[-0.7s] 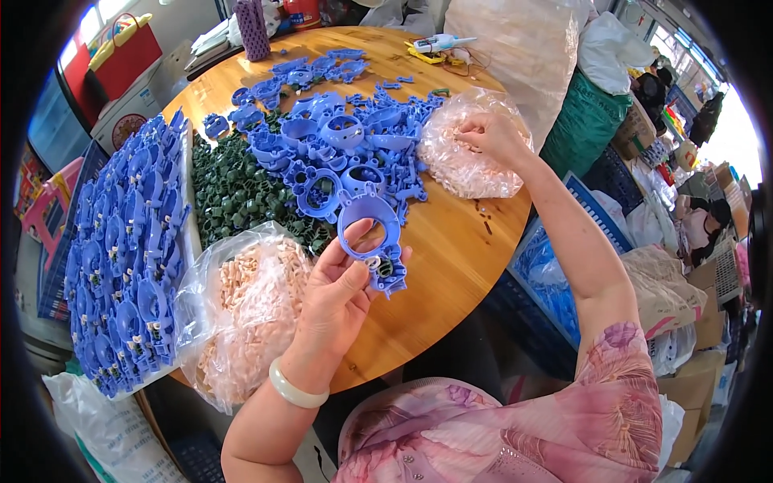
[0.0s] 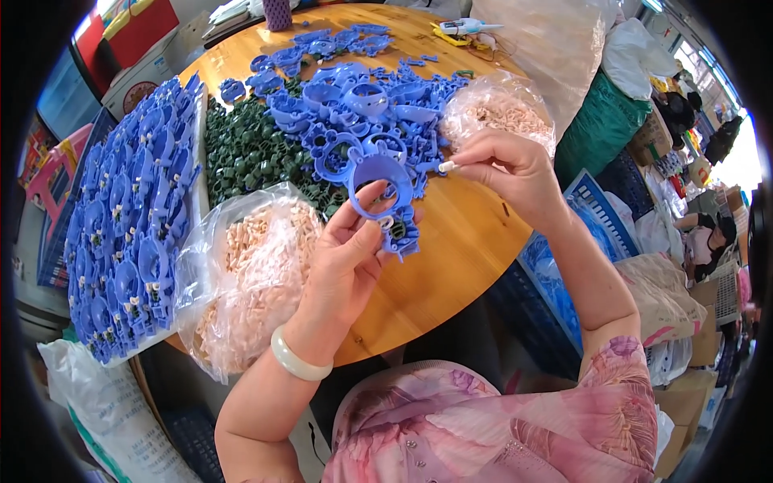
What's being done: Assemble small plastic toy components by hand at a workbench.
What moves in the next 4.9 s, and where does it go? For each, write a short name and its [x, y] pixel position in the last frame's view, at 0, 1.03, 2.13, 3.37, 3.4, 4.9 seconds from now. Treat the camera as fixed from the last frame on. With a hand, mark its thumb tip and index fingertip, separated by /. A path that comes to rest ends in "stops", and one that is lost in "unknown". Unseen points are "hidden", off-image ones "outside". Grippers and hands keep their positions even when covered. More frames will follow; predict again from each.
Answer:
blue ring-shaped plastic toy shell: [386, 202] [395, 204] [399, 211] [406, 214] [406, 214] [398, 234]
small cream plastic peg: [447, 167] [420, 211] [418, 223] [420, 228] [420, 228] [417, 254]
left hand: [375, 217]/[384, 186] [391, 231]/[386, 186] [405, 254]/[382, 184] [414, 265]/[390, 188] [414, 265]/[389, 187] [377, 220]/[415, 211]
right hand: [464, 173]/[458, 165] [440, 210]/[442, 211] [429, 232]/[429, 225] [429, 241]/[431, 238] [428, 241]/[431, 238] [434, 246]/[436, 241]

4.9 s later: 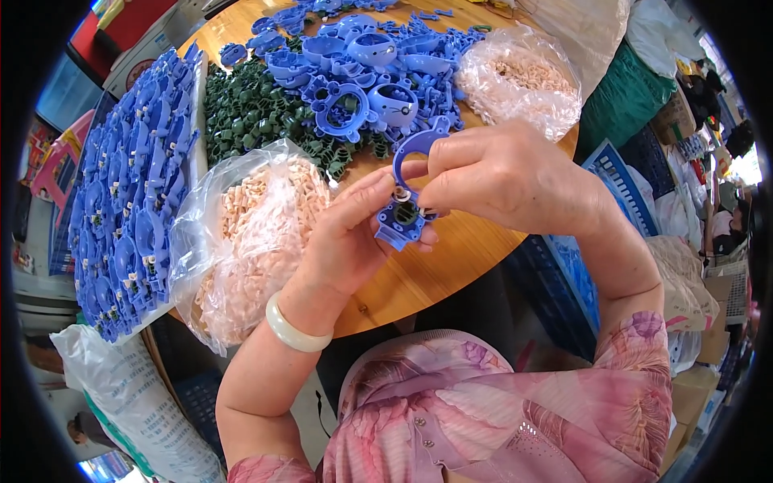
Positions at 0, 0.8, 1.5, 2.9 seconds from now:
blue ring-shaped plastic toy shell: [408, 191] [413, 177] [416, 169] [419, 176]
small cream plastic peg: [429, 214] [417, 208] [434, 188] [435, 190]
left hand: [384, 175]/[427, 165] [364, 168]/[419, 158] [413, 219]/[402, 141] [425, 234]/[404, 144]
right hand: [448, 205]/[450, 199] [468, 165]/[468, 135] [444, 200]/[450, 188] [455, 203]/[452, 197]

